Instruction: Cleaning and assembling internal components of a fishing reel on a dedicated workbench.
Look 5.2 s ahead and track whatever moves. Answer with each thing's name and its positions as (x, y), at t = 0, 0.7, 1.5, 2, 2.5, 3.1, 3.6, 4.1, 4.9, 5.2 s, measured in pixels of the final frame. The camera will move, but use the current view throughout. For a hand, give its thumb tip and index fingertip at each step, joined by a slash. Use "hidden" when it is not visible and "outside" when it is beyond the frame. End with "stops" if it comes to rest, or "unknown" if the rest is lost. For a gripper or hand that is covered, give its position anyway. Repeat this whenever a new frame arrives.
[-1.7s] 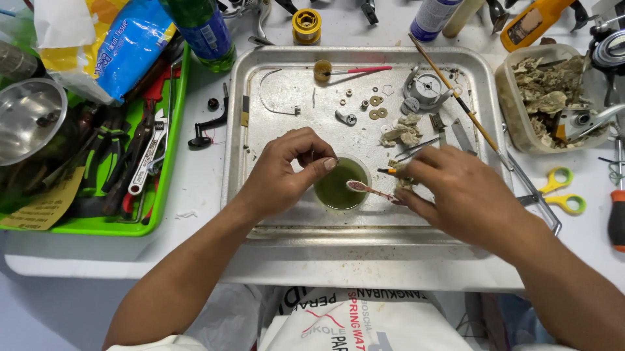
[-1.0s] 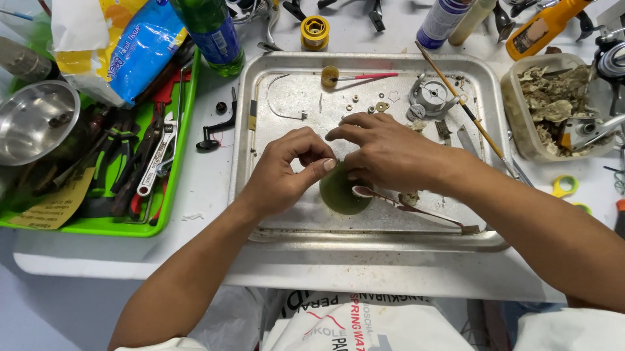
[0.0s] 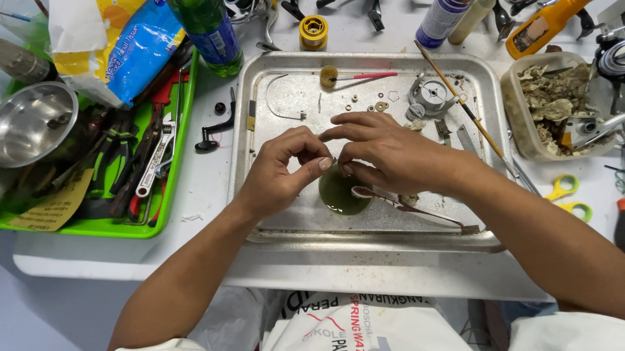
crumpled stained white tissue: (415, 125) (409, 132) (404, 137) (415, 119) (402, 133) (387, 143) (388, 167) (383, 155) (379, 152) (376, 153)
left hand: (330, 160)/(331, 162) (330, 160)/(331, 162) (340, 168)/(336, 169) (394, 157)/(397, 154) (379, 150)/(380, 149) (371, 141)/(372, 140) (372, 151)/(382, 154) (372, 141)/(373, 143) (378, 149)/(377, 133) (370, 149)/(370, 141)
right hand: (350, 171)/(346, 171) (348, 177)/(359, 174) (410, 136)/(411, 126) (425, 110)/(428, 106) (401, 151)/(390, 97) (395, 144)/(387, 140) (385, 154)/(388, 148) (381, 148)/(383, 133) (382, 149)/(383, 136) (379, 152)/(383, 141)

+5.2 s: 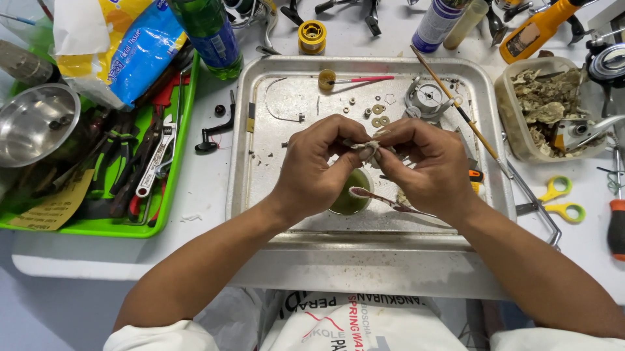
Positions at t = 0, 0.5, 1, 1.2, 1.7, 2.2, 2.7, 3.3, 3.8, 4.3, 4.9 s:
tiny dark metal reel part: hidden hidden hidden hidden hidden hidden hidden (346, 126) (256, 166) (250, 155) hidden
crumpled stained white tissue: (368, 150) (367, 150) (364, 147) (368, 144) (366, 140) (366, 140) (376, 147) (382, 133) (453, 133) (445, 153) (445, 155)
left hand: (365, 149)/(366, 141) (366, 147)/(364, 141) (362, 146)/(358, 140) (363, 145)/(359, 139) (358, 141)/(351, 136) (361, 145)/(356, 132) (368, 144)/(371, 141) (338, 126)/(336, 125) (252, 168)/(247, 165) (251, 176)/(243, 173) (299, 192)/(288, 174)
right hand: (374, 153)/(378, 142) (371, 151)/(377, 150) (371, 145)/(373, 147) (372, 145)/(375, 144) (380, 146)/(382, 130) (375, 149)/(378, 133) (381, 143)/(379, 138) (407, 122)/(409, 113) (472, 116)/(464, 109) (438, 151)/(448, 145) (405, 159)/(409, 143)

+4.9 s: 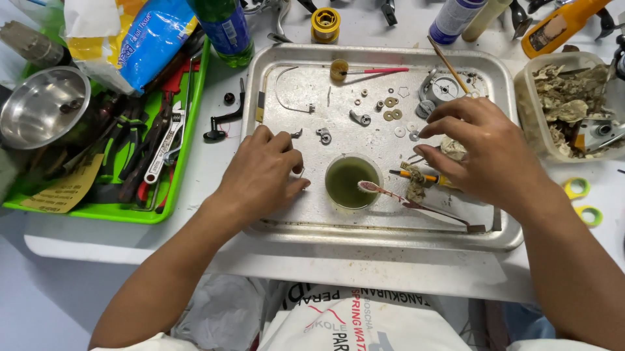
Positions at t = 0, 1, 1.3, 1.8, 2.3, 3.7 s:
small bent metal wire: (301, 174) (301, 172) (302, 155) (340, 120) (350, 116) (436, 140)
small dirty tissue scrap: hidden hidden hidden hidden (542, 77) (505, 112)
left hand: (308, 184)/(297, 165) (292, 174)/(287, 171) (298, 161)/(295, 159) (333, 131)/(330, 123) (341, 124)/(345, 115) (419, 143)/(428, 135)
right hand: (418, 154)/(423, 137) (448, 144)/(453, 128) (432, 165)/(435, 155) (576, 75)/(586, 75) (551, 84)/(556, 65) (531, 111)/(509, 106)

